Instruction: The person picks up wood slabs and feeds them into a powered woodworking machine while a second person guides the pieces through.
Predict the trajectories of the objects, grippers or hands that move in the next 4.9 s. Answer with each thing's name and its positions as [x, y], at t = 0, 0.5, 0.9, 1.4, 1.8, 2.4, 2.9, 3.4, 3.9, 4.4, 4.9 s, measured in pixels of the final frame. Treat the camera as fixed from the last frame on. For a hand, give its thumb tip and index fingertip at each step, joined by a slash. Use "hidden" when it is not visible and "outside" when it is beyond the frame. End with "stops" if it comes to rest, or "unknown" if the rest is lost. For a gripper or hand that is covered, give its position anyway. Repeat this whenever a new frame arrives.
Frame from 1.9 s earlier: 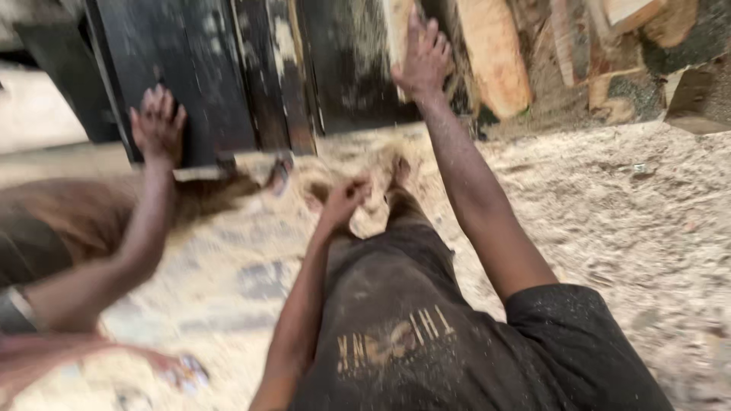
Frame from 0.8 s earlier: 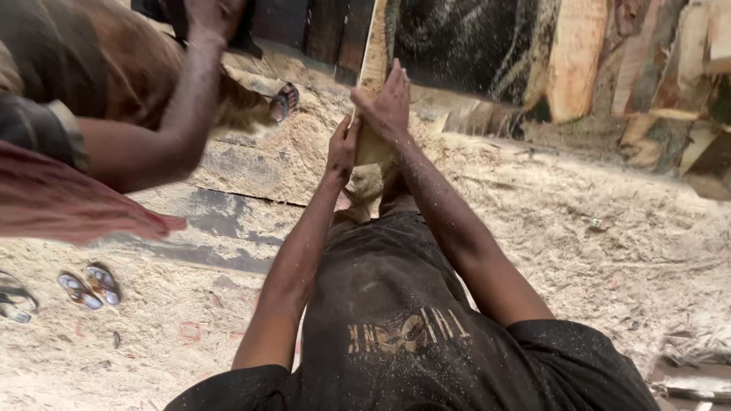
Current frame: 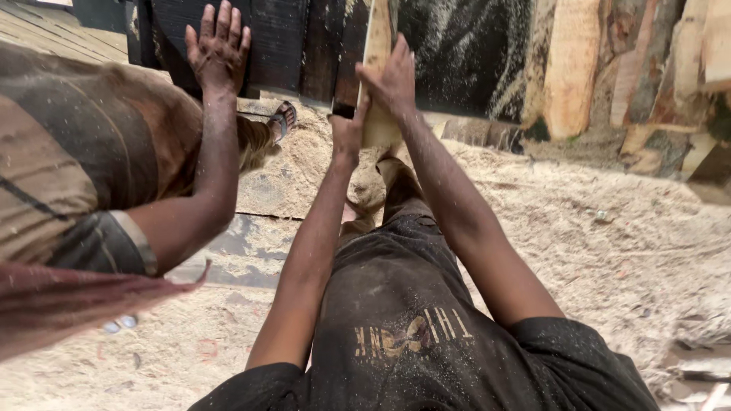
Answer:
pale tapered wood slab with dark bark edge: [379, 63] [390, 80] [409, 54] outside outside outside hidden hidden hidden hidden hidden
long curved orange-tan wood slab: [572, 66] [572, 66] [572, 66] [572, 66] [572, 66] [591, 40] [479, 148] [405, 189] [371, 192] [368, 146] [365, 119]
left hand: [369, 102]/[350, 114] [372, 156]/[364, 132] [381, 139]/[378, 109] [397, 59]/[391, 27] [400, 30]/outside [387, 178]/[387, 165] [419, 207]/[406, 185] [375, 254]/[362, 230] [347, 210]/[338, 195] [349, 185]/[316, 175] [357, 147]/[317, 136]
right hand: [357, 69]/[404, 36] [431, 105]/[422, 95] [457, 85]/[457, 70] outside outside [535, 106]/[589, 79] [435, 202]/[475, 188] [386, 238]/[395, 216] [368, 202]/[391, 178] [368, 173]/[395, 152] [375, 133]/[400, 114]

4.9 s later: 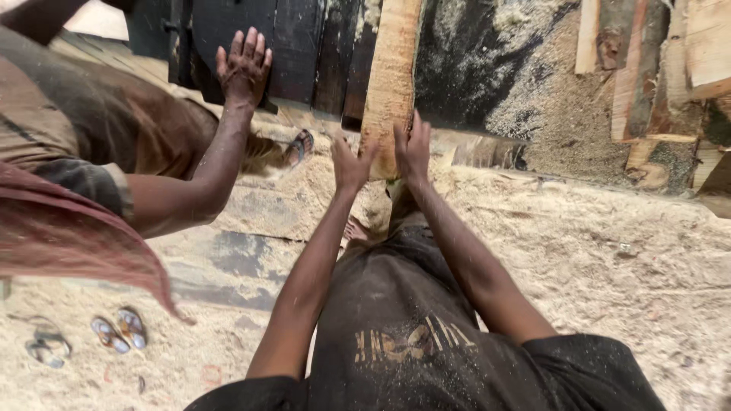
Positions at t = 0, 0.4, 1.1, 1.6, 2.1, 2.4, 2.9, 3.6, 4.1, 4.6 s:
long curved orange-tan wood slab: [392, 82] [395, 73] [408, 15] outside [374, 86] stops
thick pale wood slab with bark side: [601, 37] [601, 37] [601, 37] [601, 37] [576, 35] [572, 71] [439, 148] [404, 156] [405, 154] [405, 144]
left hand: [377, 140]/[338, 134] [379, 176]/[356, 141] [386, 140]/[371, 104] [401, 87]/[397, 56] [358, 224]/[350, 209] [373, 234]/[373, 220] [408, 210]/[401, 195] [373, 221]/[361, 203] [372, 218]/[361, 197] [373, 211]/[363, 190]
right hand: [394, 127]/[418, 113] [408, 138]/[410, 131] [425, 97]/[422, 96] [451, 46]/[448, 44] [558, 66]/[594, 43] [533, 117]/[588, 110] [421, 190]/[426, 183] [390, 196]/[391, 195] [387, 200]/[405, 188] [388, 191]/[407, 180]

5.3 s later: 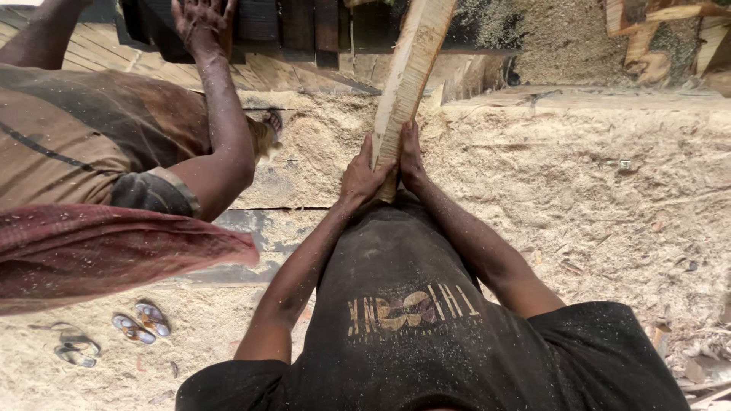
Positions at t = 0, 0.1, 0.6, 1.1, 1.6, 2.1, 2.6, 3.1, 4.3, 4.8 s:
thick pale wood slab with bark side: [407, 86] [407, 84] [406, 82] [408, 72] [406, 61] [364, 39] outside outside outside outside
left hand: [391, 159]/[366, 131] [392, 161]/[366, 131] [387, 158]/[367, 138] [388, 154]/[368, 134] [381, 147]/[367, 130] [350, 120]/[346, 115] [347, 39]/[338, 56] [363, 49]/[346, 54] [368, 0]/outside [404, 108]/[400, 98]
right hand: [407, 123]/[401, 119] [408, 122]/[399, 120] [400, 125]/[409, 116] [401, 120]/[418, 104] [397, 112]/[417, 99] [365, 88]/[385, 72] [366, 3]/outside outside outside [448, 4]/outside

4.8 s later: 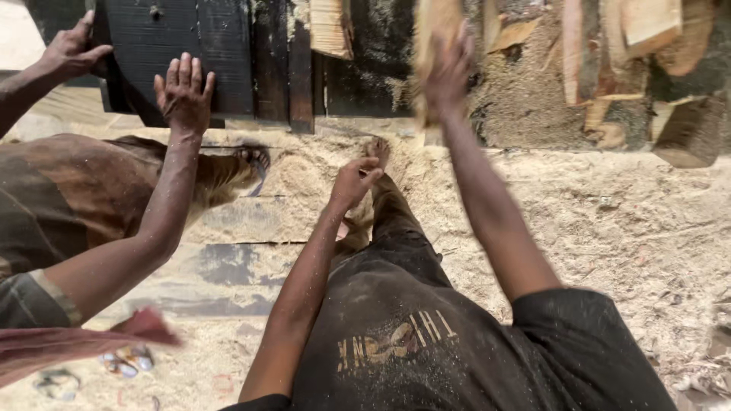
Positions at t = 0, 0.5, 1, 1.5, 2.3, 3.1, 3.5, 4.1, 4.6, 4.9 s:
long curved orange-tan wood slab: [437, 51] [389, 132] [393, 150] [408, 149] [404, 142] [399, 150] [392, 173] [391, 199] [379, 197] [371, 203]
left hand: [381, 173]/[378, 161] [380, 198]/[373, 184] [383, 226]/[371, 212] [383, 236]/[374, 226] [380, 232]/[367, 221] [381, 230]/[368, 216] [368, 230]/[363, 226] [386, 248]/[366, 234] [374, 240]/[360, 229] [366, 237]/[356, 226]
right hand: [421, 71]/[441, 34] [384, 167]/[401, 147] [385, 200]/[406, 178] [388, 209]/[403, 191] [387, 204]/[408, 190] [387, 214]/[405, 191] [381, 222]/[401, 198] [405, 221]/[389, 209] [389, 215]/[403, 201] [383, 217]/[388, 200]

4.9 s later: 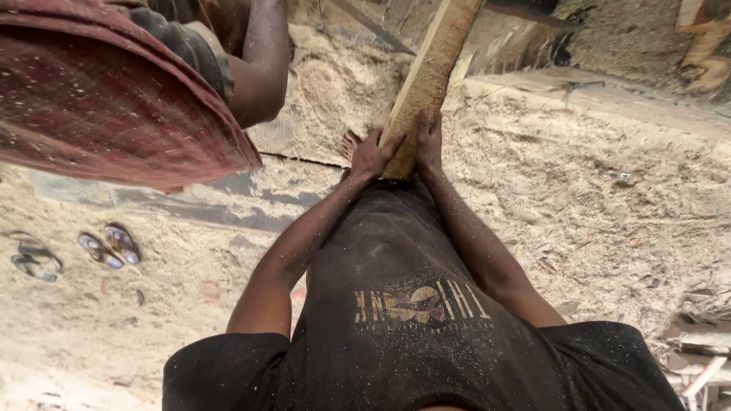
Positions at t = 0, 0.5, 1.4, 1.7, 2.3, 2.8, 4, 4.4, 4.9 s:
long curved orange-tan wood slab: [427, 80] [385, 72] [394, 17] [402, 17] outside outside hidden hidden hidden
thick pale wood slab with bark side: outside outside outside outside outside outside [395, 10] outside outside
left hand: [400, 136]/[386, 131] [371, 145]/[367, 148] [378, 68]/[350, 71] [386, 53]/[348, 48] [390, 70]/[385, 44] outside [377, 126]/[374, 114] [344, 24]/[324, 40] [363, 25]/[330, 37]
right hand: [425, 113]/[428, 105] [387, 114]/[401, 100] [393, 33]/[417, 27] [402, 14]/[428, 1] [435, 29]/[433, 27] outside [366, 80]/[402, 53] outside outside

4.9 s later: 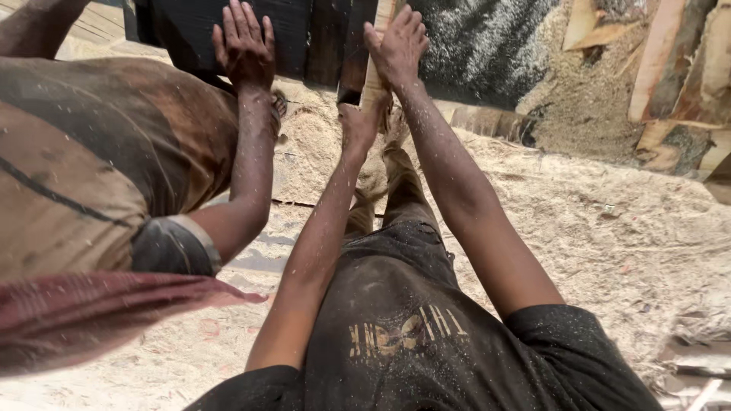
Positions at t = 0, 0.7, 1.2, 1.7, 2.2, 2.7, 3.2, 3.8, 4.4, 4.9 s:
long curved orange-tan wood slab: hidden [526, 34] [526, 34] [477, 64] [401, 139] [362, 115] [366, 90] [377, 53] [391, 52] [398, 9]
thick pale wood slab with bark side: [379, 51] [403, 22] outside outside stops
left hand: [384, 100]/[350, 104] [388, 105]/[374, 94] [397, 56]/[382, 34] [417, 121]/[410, 114] [374, 210]/[370, 196] [346, 182]/[345, 167] [352, 157]/[334, 150] [370, 132]/[341, 116] [364, 130]/[362, 123] [380, 60]/[374, 46]
right hand: [366, 31]/[408, 9] [369, 72]/[398, 78] [382, 22]/[414, 28] [454, 97]/[493, 75] [370, 174]/[410, 149] [344, 148]/[378, 116] [350, 122]/[386, 93] [350, 86]/[400, 61] [361, 101]/[399, 90] [381, 36]/[419, 17]

